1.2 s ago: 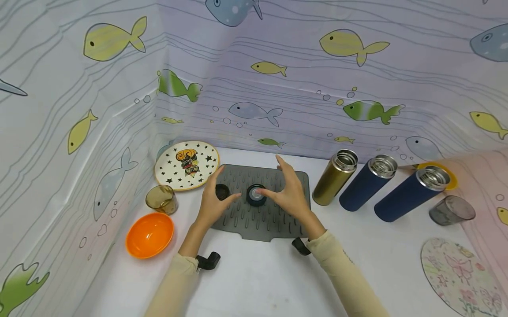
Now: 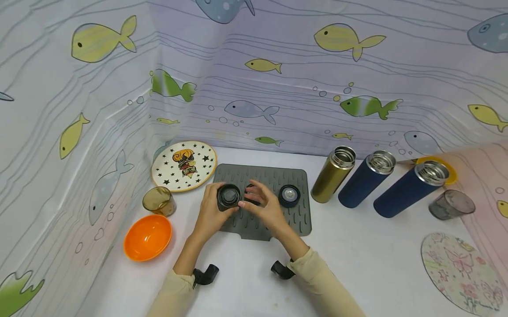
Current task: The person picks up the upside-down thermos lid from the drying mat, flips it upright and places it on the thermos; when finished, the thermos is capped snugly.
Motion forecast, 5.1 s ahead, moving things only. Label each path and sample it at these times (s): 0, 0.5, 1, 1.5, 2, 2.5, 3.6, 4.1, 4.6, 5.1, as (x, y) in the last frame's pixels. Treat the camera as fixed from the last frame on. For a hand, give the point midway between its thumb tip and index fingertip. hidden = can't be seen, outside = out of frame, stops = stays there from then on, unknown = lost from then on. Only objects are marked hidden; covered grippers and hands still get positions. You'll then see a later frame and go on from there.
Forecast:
gold thermos lid: (229, 196) (243, 201) (259, 195) (261, 203) (269, 198) (301, 170) (353, 174) (355, 178) stops
gold thermos bottle: (333, 174) (333, 174) (333, 174) (333, 174) (333, 174) (333, 174) (342, 199) stops
left hand: (227, 196) (243, 202) (242, 195) (259, 204) (271, 200) (300, 170) (352, 174) stops
right hand: (241, 192) (246, 200) (259, 201) (265, 210) (277, 204) (332, 178) (334, 192) stops

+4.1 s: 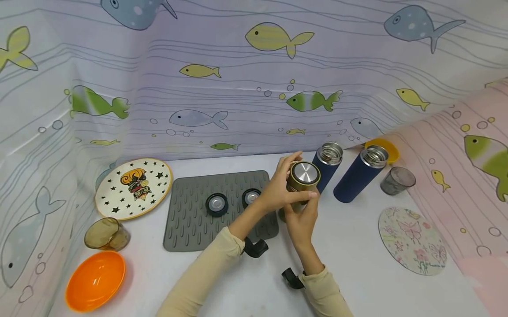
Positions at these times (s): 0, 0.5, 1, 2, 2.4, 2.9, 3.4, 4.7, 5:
left hand: (304, 173) (304, 175) (304, 174) (306, 175) (307, 177) (304, 175) (303, 173) (308, 178) (294, 173)

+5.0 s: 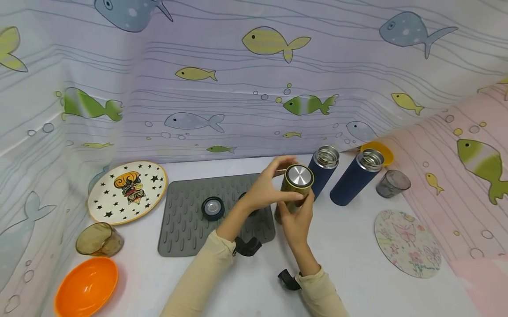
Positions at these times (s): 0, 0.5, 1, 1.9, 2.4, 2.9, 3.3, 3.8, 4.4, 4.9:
gold thermos lid: (298, 178) (284, 135) stops
navy lid with dark top: (213, 208) (213, 208) (211, 208) (232, 222) (242, 222) (246, 232) (243, 237) (260, 198) (287, 162) (296, 171)
gold thermos bottle: (291, 201) (280, 155) (279, 158) (281, 154) stops
navy thermos bottle: (321, 171) (321, 171) (321, 171) (321, 171) (321, 171) (321, 171) (321, 171) (321, 171) (313, 178) (292, 199)
left hand: (291, 177) (208, 203) (207, 207) (231, 224) (228, 221) (239, 233) (249, 238) (265, 199) (290, 162) (299, 170)
right hand: (287, 189) (277, 148) (280, 153) (233, 219) (240, 228) (245, 239) (246, 245) (305, 186) (311, 166) (290, 184)

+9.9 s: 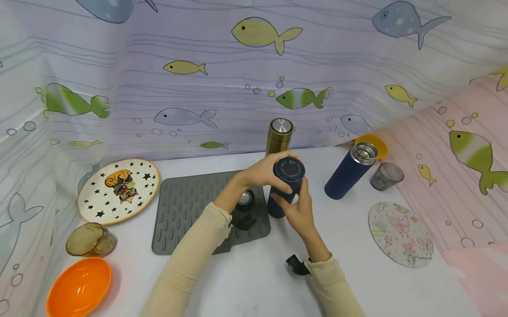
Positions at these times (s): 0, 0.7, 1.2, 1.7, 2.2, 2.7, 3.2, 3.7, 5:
navy lid with dark top: (289, 171) (315, 130) stops
navy lid with silver top: (245, 198) (245, 198) (239, 199) (245, 208) (250, 212) (245, 221) (259, 218) (283, 185) (310, 171)
navy thermos bottle: (282, 195) (305, 153) stops
navy thermos bottle: (350, 172) (350, 172) (350, 172) (350, 172) (350, 172) (350, 172) (350, 172) (350, 172) (294, 195)
left hand: (294, 176) (239, 190) (242, 199) (249, 207) (244, 206) (249, 215) (264, 213) (280, 180) (302, 167)
right hand: (279, 183) (305, 140) (303, 155) (249, 207) (253, 213) (259, 217) (270, 212) (350, 169) (290, 187)

